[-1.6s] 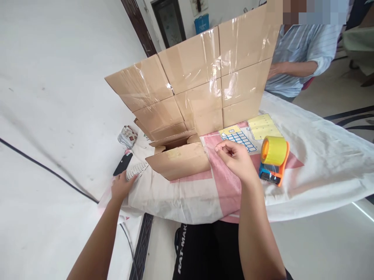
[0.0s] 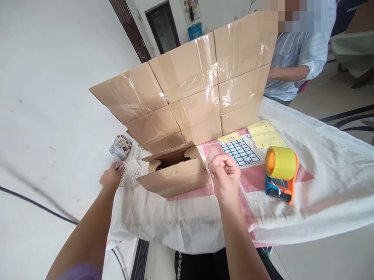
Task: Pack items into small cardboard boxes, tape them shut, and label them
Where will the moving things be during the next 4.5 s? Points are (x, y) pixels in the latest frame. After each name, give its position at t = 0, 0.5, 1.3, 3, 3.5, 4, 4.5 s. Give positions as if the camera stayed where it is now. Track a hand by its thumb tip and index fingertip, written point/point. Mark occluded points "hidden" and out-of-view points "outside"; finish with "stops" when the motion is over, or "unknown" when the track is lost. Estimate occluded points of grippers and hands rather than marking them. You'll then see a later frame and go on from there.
small cardboard box: (174, 174) (170, 174) (182, 176) (182, 173) stops
strip of clear tape: (207, 167) (180, 181) (172, 168) (165, 171) (172, 166) (163, 169) (161, 166)
left hand: (123, 165)/(117, 165) (149, 163)/(149, 151) (182, 182)/(164, 151) (182, 176)/(163, 150) (183, 177)/(157, 150) (182, 177)/(161, 152) unknown
right hand: (213, 159)/(213, 167) (190, 178)/(192, 180) (173, 162)/(174, 162) (162, 161)/(168, 160) (170, 155)/(171, 155) (157, 166)/(167, 163) (156, 152)/(166, 153)

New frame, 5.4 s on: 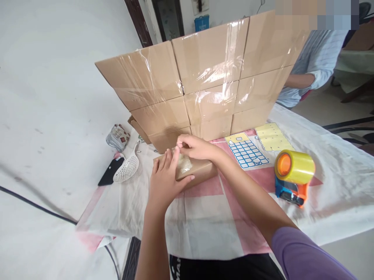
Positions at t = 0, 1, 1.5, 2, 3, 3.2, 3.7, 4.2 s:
left hand: (193, 174)/(177, 147) (190, 175)/(167, 147) (190, 175)/(166, 147) (190, 175)/(166, 147) (187, 177)/(187, 167) (187, 177)/(187, 169) stops
right hand: (181, 150)/(184, 150) (182, 155)/(183, 151) (184, 155)/(184, 152) (188, 156)/(185, 153) (191, 158)/(188, 154) (190, 156)/(187, 152) (184, 147)/(187, 150) (182, 148)/(183, 152)

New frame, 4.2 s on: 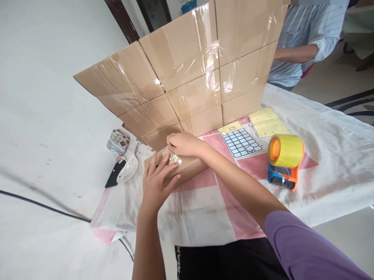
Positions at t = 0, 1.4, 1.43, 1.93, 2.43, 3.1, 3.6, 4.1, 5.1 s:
small cardboard box: (179, 170) (177, 167) (178, 167) (181, 162) (180, 162) (179, 161) (178, 161) (177, 161) (171, 161)
strip of clear tape: (174, 159) (173, 156) (173, 156) (171, 152) stops
left hand: (178, 174)/(177, 166) (177, 173)/(177, 163) (177, 173)/(177, 163) (181, 167)/(174, 151) (183, 168)/(172, 153) (183, 168)/(173, 153) (183, 169)/(173, 153) (182, 169)/(173, 153) (229, 138)/(221, 135)
right hand: (170, 145)/(172, 148) (169, 144)/(170, 146) (169, 145)/(170, 145) (181, 137)/(186, 133) (226, 132)/(225, 126) (223, 127)/(220, 126) (238, 126)/(240, 122) unknown

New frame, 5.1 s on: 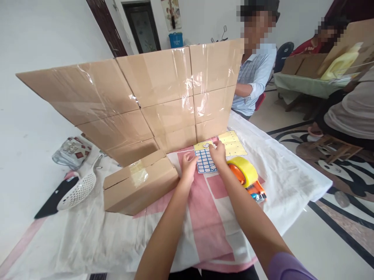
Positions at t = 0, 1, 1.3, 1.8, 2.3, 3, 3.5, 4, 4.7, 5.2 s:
sheet of blue-bordered labels: (205, 158) (200, 160) (199, 161) (200, 162) stops
left hand: (200, 156)/(194, 152) (193, 154)/(193, 158) (193, 154)/(192, 160) (193, 154)/(193, 156) (193, 155)/(190, 150) (193, 156)/(190, 149) (193, 156)/(190, 149) (192, 156)/(191, 149) (192, 154)/(191, 151) (189, 152)/(190, 153)
right hand: (210, 145)/(212, 143) (201, 154)/(196, 154) (200, 154)/(195, 154) (198, 154)/(194, 154) (197, 154)/(193, 154) (197, 154)/(194, 154) (197, 155)/(194, 154) (195, 156)/(195, 153) (195, 155)/(195, 156) (198, 152)/(199, 152)

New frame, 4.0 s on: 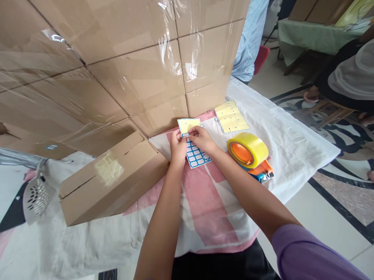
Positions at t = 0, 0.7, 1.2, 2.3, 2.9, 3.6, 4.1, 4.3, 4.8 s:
small cardboard box: (113, 180) (113, 180) (113, 180) (124, 175) (125, 178) stops
small blue-bordered label sticker: (186, 135) (187, 136) (189, 136) (169, 156) (163, 170) (159, 168) (163, 172) stops
left hand: (186, 137)/(183, 129) (185, 134)/(183, 130) (182, 132)/(183, 133) (112, 171)/(114, 152) (108, 173)/(110, 154) (108, 171)/(105, 155) stops
right hand: (189, 137)/(189, 133) (189, 135)/(188, 136) (193, 132)/(194, 131) (173, 152)/(166, 149) (155, 173)/(154, 168) (154, 172)/(152, 164) (159, 169)/(155, 164) (159, 169)/(154, 163) (155, 171)/(155, 165)

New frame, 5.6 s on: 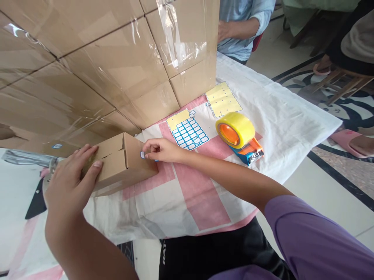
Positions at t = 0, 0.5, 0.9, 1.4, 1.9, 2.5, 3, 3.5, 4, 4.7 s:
small cardboard box: (119, 164) (119, 165) (119, 165) (108, 171) (104, 172) (103, 175) (106, 174) (107, 176) (107, 175) (109, 174)
small blue-bordered label sticker: hidden hidden (148, 153) hidden hidden (177, 134) (153, 151) (149, 156) stops
small blue-bordered label sticker: (143, 155) (142, 155) (142, 154) (176, 116) hidden hidden (181, 120) stops
right hand: (144, 157)/(145, 153) (144, 155)/(147, 153) (144, 155)/(144, 151) (176, 116)/(179, 118) (180, 117)/(181, 114) (171, 127)/(170, 125) (149, 152)/(155, 142) (147, 157)/(146, 145) (146, 159)/(144, 145) (149, 156)/(147, 131)

